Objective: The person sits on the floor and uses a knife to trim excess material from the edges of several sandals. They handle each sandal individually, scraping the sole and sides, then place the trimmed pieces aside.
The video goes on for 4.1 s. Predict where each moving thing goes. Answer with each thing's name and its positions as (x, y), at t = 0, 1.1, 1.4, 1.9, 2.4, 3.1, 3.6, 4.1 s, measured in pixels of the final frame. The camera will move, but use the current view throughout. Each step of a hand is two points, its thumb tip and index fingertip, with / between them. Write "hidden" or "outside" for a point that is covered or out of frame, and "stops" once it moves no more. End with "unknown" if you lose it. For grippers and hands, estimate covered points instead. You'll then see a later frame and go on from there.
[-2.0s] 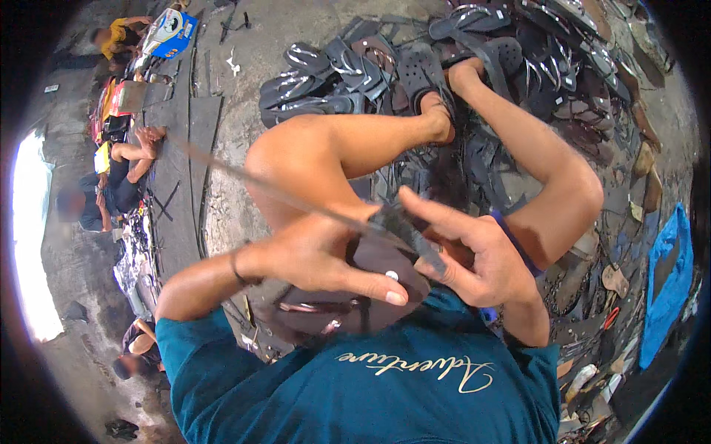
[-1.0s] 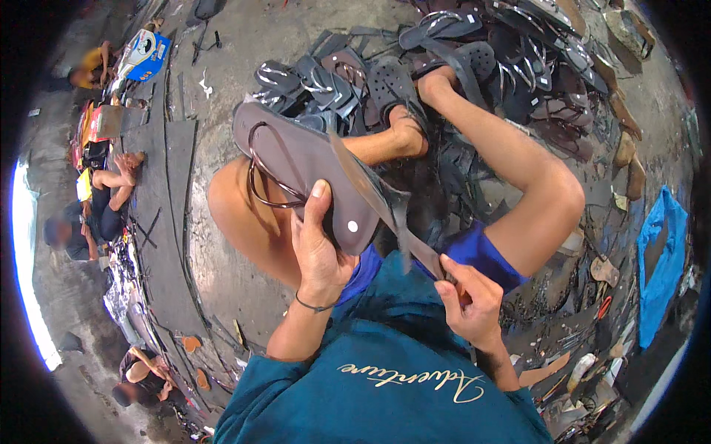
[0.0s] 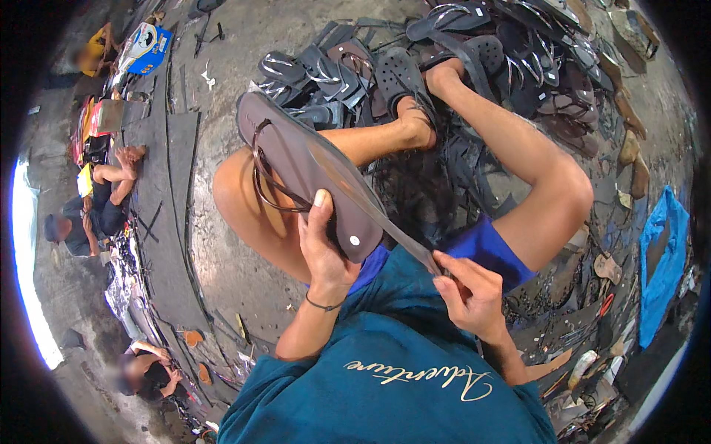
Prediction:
long knife with orange handle: (383, 220) (313, 150) (283, 101) (347, 83) (363, 241) (310, 228) (335, 128) (317, 93)
brown flip-flop: (311, 175) (320, 202) (317, 199) (362, 238) (297, 271) (321, 289) (333, 204) (284, 163)
left hand: (313, 199)/(328, 181) (331, 247)/(329, 220) (328, 247)/(328, 220) (359, 216)/(347, 180) (275, 218)/(289, 197) (338, 259)/(345, 232) (363, 248)/(337, 173) (277, 157)/(311, 141)
right hand: (436, 278)/(440, 253) (364, 194)/(364, 168) (330, 135)/(333, 115) (359, 165)/(368, 144) (425, 279)/(425, 253) (414, 253)/(408, 221) (407, 195)/(376, 157) (400, 213)/(398, 175)

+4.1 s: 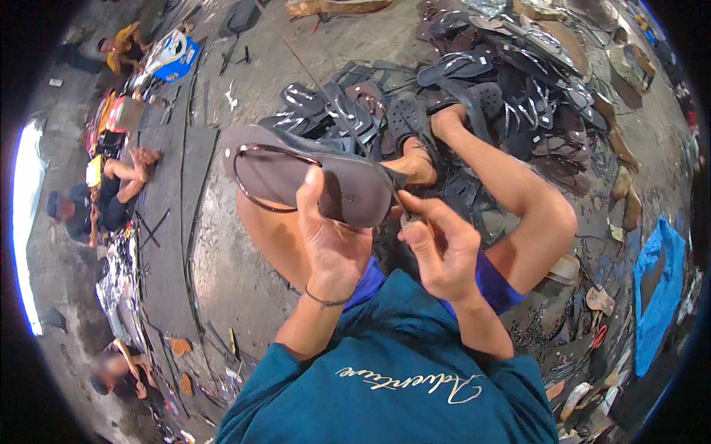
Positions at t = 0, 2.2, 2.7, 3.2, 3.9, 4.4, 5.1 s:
long knife with orange handle: (344, 122) (440, 157) (385, 259) (348, 217) (307, 144) (480, 108) (490, 96)
brown flip-flop: (309, 178) (335, 183) (328, 188) (326, 192) (325, 194) (446, 136) (556, 93)
black flip-flop with silver straps: (347, 111) (347, 111) (347, 111) (347, 111) (347, 111) (347, 111) (344, 88)
left hand: (305, 171)/(334, 163) (344, 200)/(358, 202) (329, 215)/(347, 216) (332, 214)/(346, 213) (332, 218)/(355, 220) (408, 144)/(414, 150) (338, 98)/(328, 99)
right hand: (404, 228)/(403, 197) (434, 211)/(406, 211) (438, 305)/(439, 284) (400, 260)/(401, 237) (362, 177)/(368, 151) (465, 153)/(461, 158) (472, 125)/(471, 119)

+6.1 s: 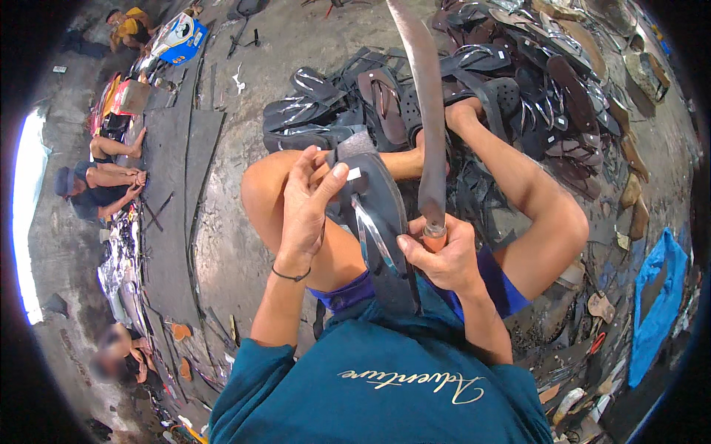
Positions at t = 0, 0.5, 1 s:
long knife with orange handle: (431, 133) (373, 221) (347, 206)
black flip-flop with silver straps: (375, 222) (322, 250) (342, 269)
left hand: (338, 166)/(318, 150) (286, 186)/(299, 180) (337, 225)/(333, 200)
right hand: (403, 240)/(409, 234) (426, 276)/(429, 252) (405, 261)/(408, 239)

